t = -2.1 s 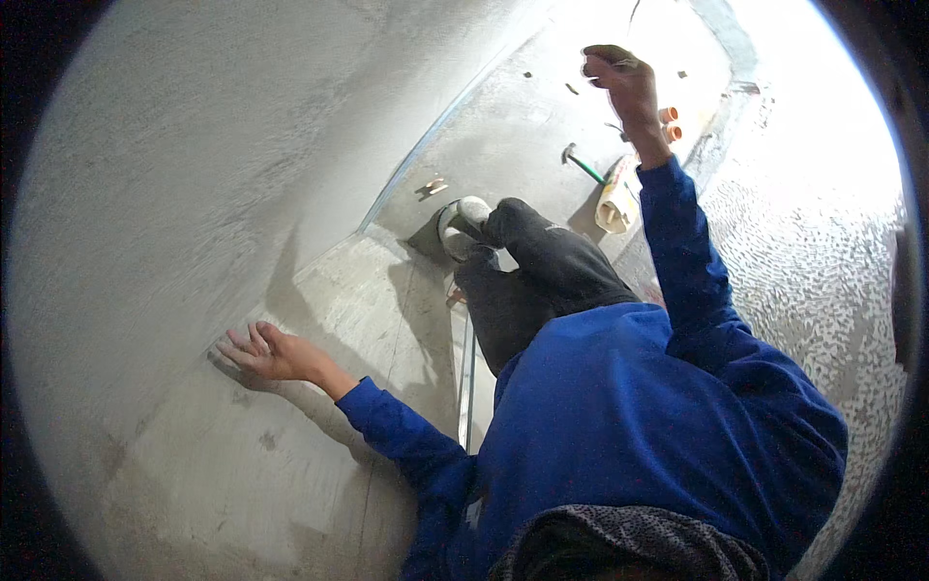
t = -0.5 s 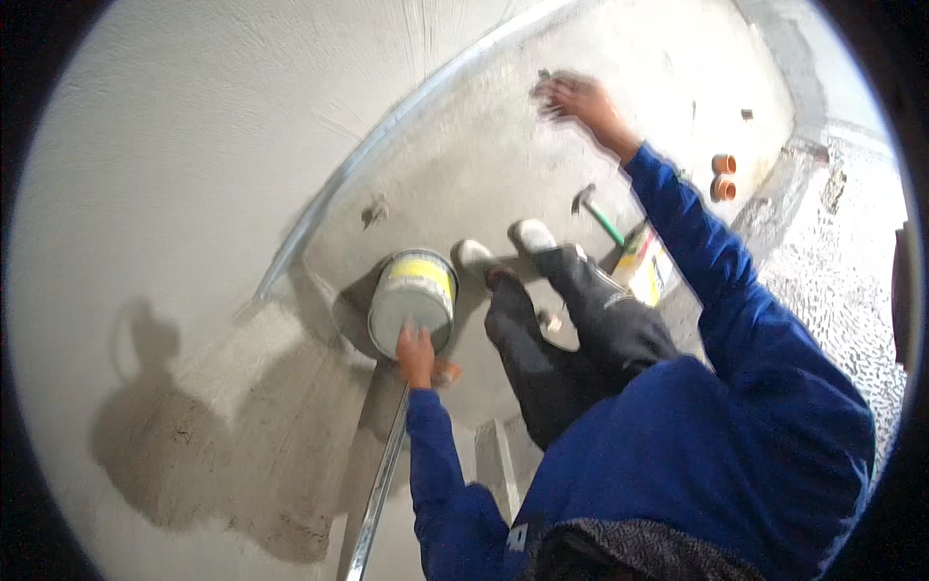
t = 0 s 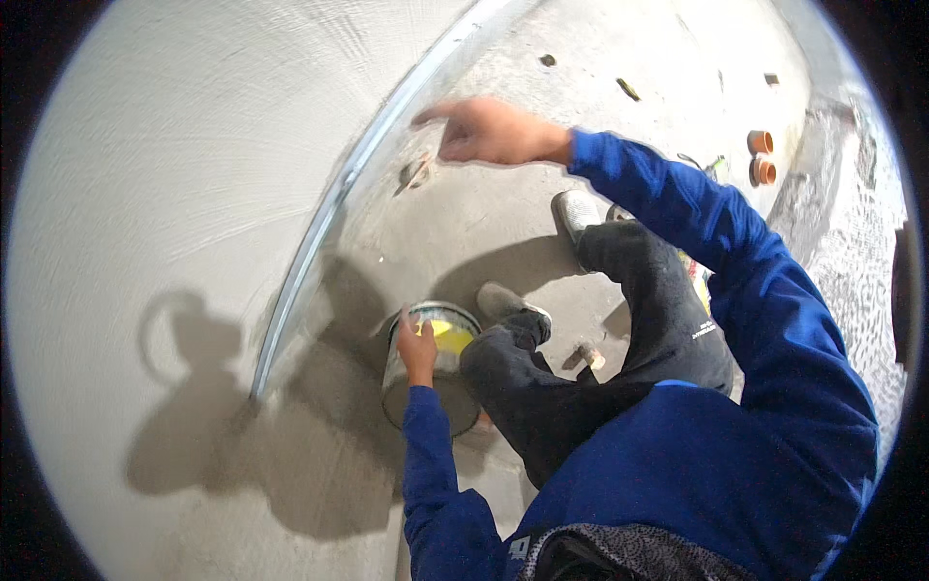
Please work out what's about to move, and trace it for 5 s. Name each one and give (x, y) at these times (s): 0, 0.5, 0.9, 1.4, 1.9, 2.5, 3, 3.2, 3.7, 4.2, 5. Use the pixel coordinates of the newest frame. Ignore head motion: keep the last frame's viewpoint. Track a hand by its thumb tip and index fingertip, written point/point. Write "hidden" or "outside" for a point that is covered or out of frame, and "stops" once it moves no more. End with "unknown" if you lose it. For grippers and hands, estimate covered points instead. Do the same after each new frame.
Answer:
plastic bucket with yellow label: (436, 370) (437, 365) (438, 361) (439, 358) (442, 371) (465, 406) (429, 406) stops
tape measure with green blade: (707, 170) (707, 170) (707, 170) (717, 175) (684, 130) (601, 124) (550, 195) (544, 203) (423, 254) (366, 328) (372, 368)
left hand: (426, 326)/(404, 306) (406, 211)/(387, 184) (429, 166)/(415, 149) (410, 333)/(400, 329) (430, 337)/(418, 338) (452, 346)/(449, 351) (461, 269)/(455, 257) (471, 252)/(469, 238) (438, 240)/(447, 219) (370, 321)/(370, 313) (377, 365)/(373, 363)
right hand: (455, 157)/(427, 123) (637, 192)/(636, 182) (690, 191)/(698, 185) (706, 168)/(714, 173) (679, 126)/(682, 123) (620, 115)/(589, 94) (563, 188)/(551, 178) (557, 194)/(547, 183) (433, 241)/(421, 225) (388, 321)/(369, 312) (343, 330)/(349, 327)

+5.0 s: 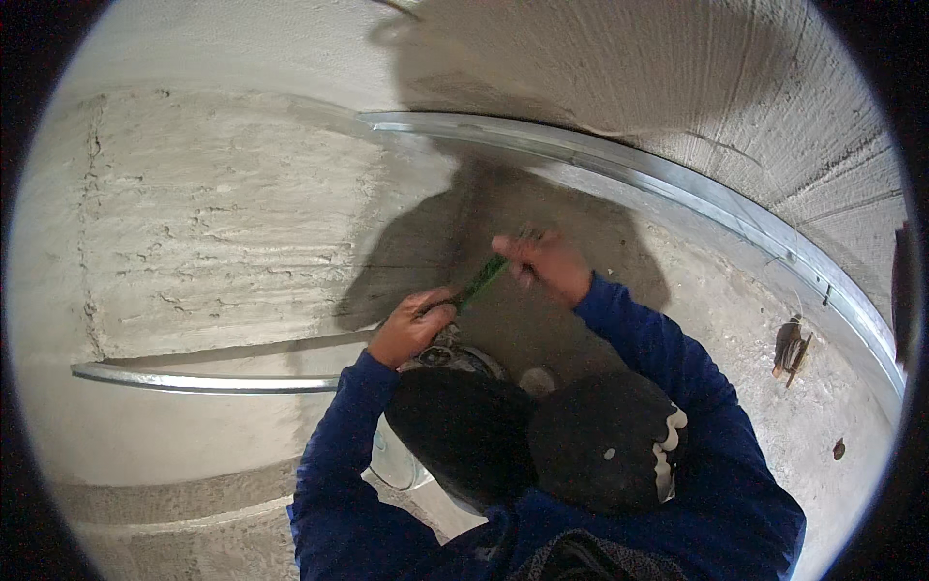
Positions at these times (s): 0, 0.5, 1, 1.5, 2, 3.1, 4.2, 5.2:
tape measure with green blade: (440, 331) (346, 281) (326, 244) (319, 238) (323, 238) (322, 236) (536, 311) (428, 315)
left hand: (449, 315)/(452, 302) (340, 244)/(347, 247) (322, 209)/(331, 217) (317, 204)/(329, 211) (329, 224)/(328, 214) (321, 203)/(330, 208) (535, 319)/(539, 307) (380, 129)/(395, 118)
right hand: (496, 251)/(501, 255) (607, 327)/(608, 318) (612, 355)/(616, 346) (611, 355)/(613, 348) (610, 355)/(613, 345) (611, 355)/(613, 346) (579, 271)/(571, 255) (364, 101)/(365, 95)

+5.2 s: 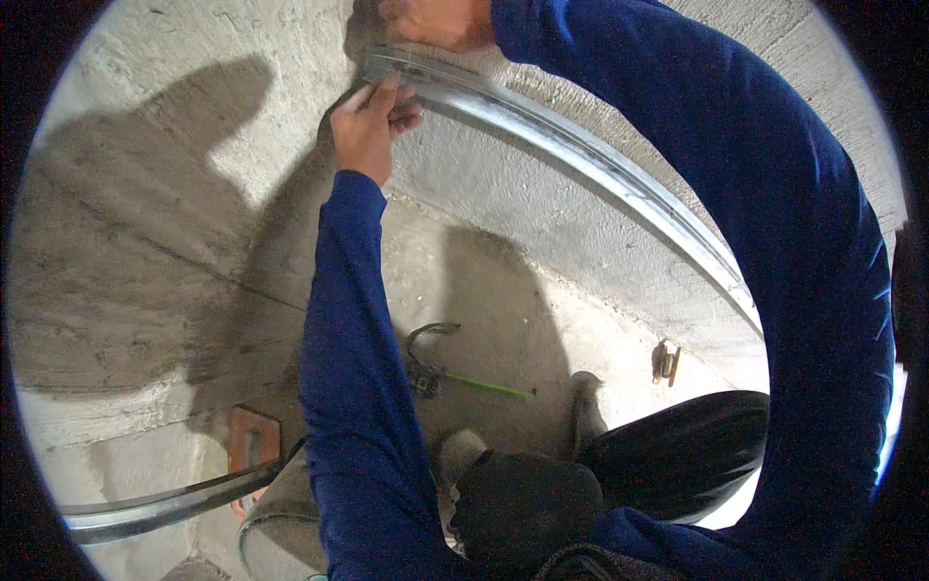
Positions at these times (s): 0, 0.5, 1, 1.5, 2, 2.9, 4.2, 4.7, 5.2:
left hand: (390, 80)/(397, 82) (393, 71)/(406, 67) (391, 70)/(402, 61) (394, 70)/(406, 60) (397, 70)/(408, 62) (403, 70)/(403, 62) (423, 79)/(421, 72) (406, 74)/(410, 67) (405, 70)/(411, 63)
right hand: (416, 34)/(416, 30) (413, 41)/(423, 33) (415, 55)/(425, 42) (413, 63)/(423, 42) (418, 54)/(430, 47) (422, 55)/(430, 46) (420, 49)/(427, 45) (430, 60)/(430, 46) (420, 49)/(425, 46)

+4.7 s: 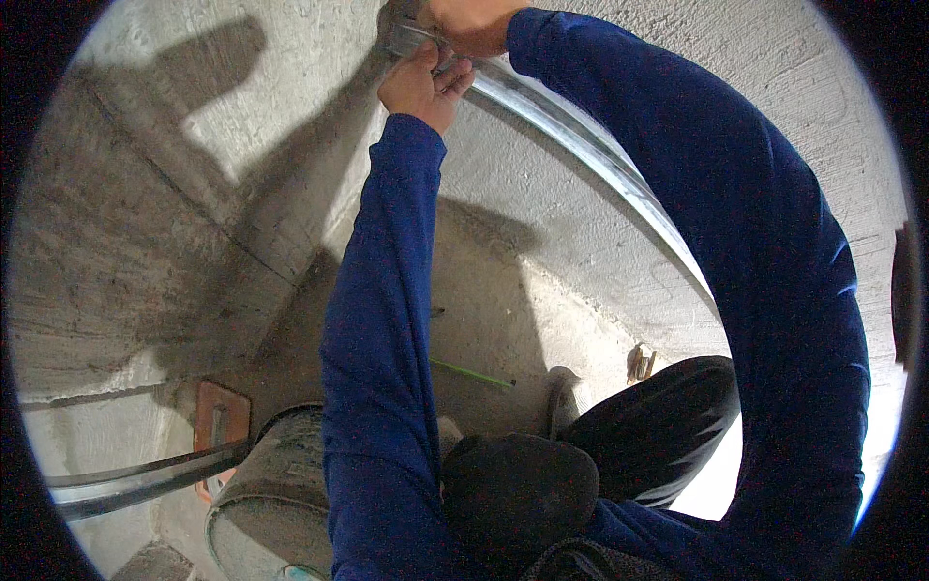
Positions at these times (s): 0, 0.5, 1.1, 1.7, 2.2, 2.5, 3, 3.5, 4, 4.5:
tape measure with green blade: (438, 363) (438, 363) (438, 363) (438, 363) (411, 360) (395, 357) (362, 356) (221, 195) (281, 108) (310, 144)
left hand: (430, 50)/(434, 45) (429, 47)/(436, 42) (433, 45)/(438, 43) (407, 77)/(403, 72) (391, 364)/(402, 328) (382, 381)/(403, 348) (371, 374)/(346, 333) (245, 129)/(219, 144) (282, 115)/(261, 95) (308, 138)/(288, 114)
right hand: (457, 40)/(459, 28) (451, 28)/(455, 26) (450, 29)/(456, 25) (489, 99)/(462, 78) (585, 405)/(579, 397) (567, 405)/(565, 396) (554, 407)/(554, 394) stops

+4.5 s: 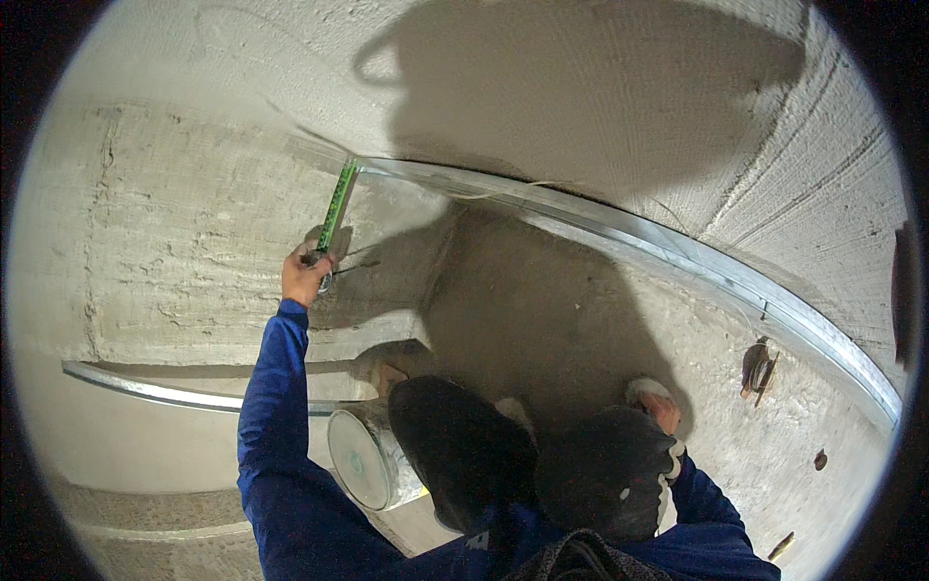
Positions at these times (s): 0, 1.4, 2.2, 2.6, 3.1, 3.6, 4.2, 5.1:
tape measure with green blade: (319, 270) (339, 264) (421, 325) (315, 305) (301, 263) (300, 258) (303, 252) (303, 249)
left hand: (330, 258)/(324, 247) (342, 257)/(346, 241) (432, 341)/(439, 315) (322, 290)/(326, 283) (302, 239)/(308, 244) (301, 229)/(311, 236) stops
right hand: (636, 412)/(637, 396) (631, 406)/(634, 396) (566, 284)/(563, 288) (586, 358)/(590, 349) (601, 400)/(606, 393) (605, 401)/(605, 393) (601, 404)/(603, 393) (596, 405)/(595, 394)

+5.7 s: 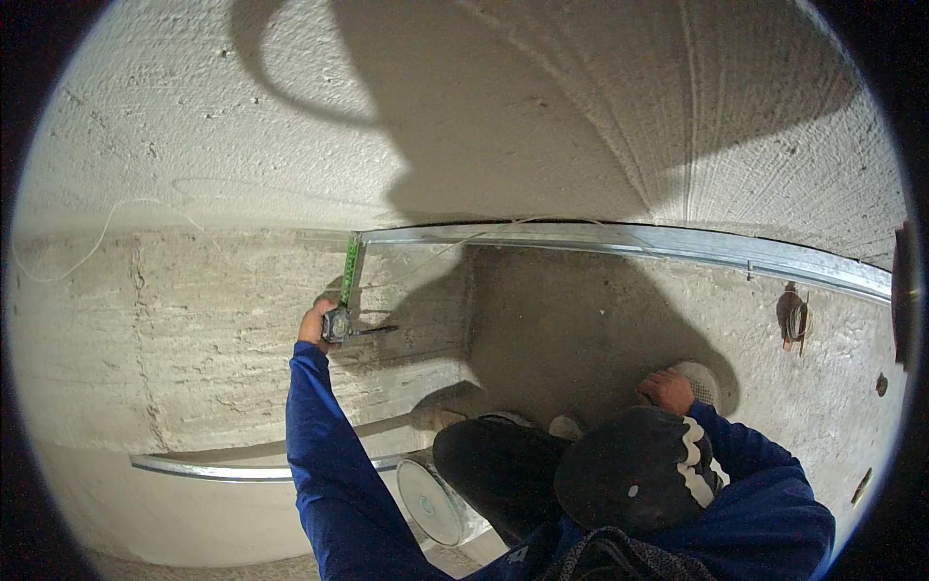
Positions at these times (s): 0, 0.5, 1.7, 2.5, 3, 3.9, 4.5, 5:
tape measure with green blade: (335, 324) (413, 392) hidden hidden (553, 337) stops
left hand: (331, 302)/(338, 305) (412, 385)/(413, 368) (594, 302)/(604, 273) (584, 364)/(593, 335) (550, 350)/(550, 325) (477, 334)/(470, 320) (181, 468)/(132, 414) unknown
right hand: (643, 401)/(642, 390) (652, 395)/(649, 385) (589, 291)/(576, 264) (530, 385)/(532, 359) (673, 374)/(674, 365) unknown

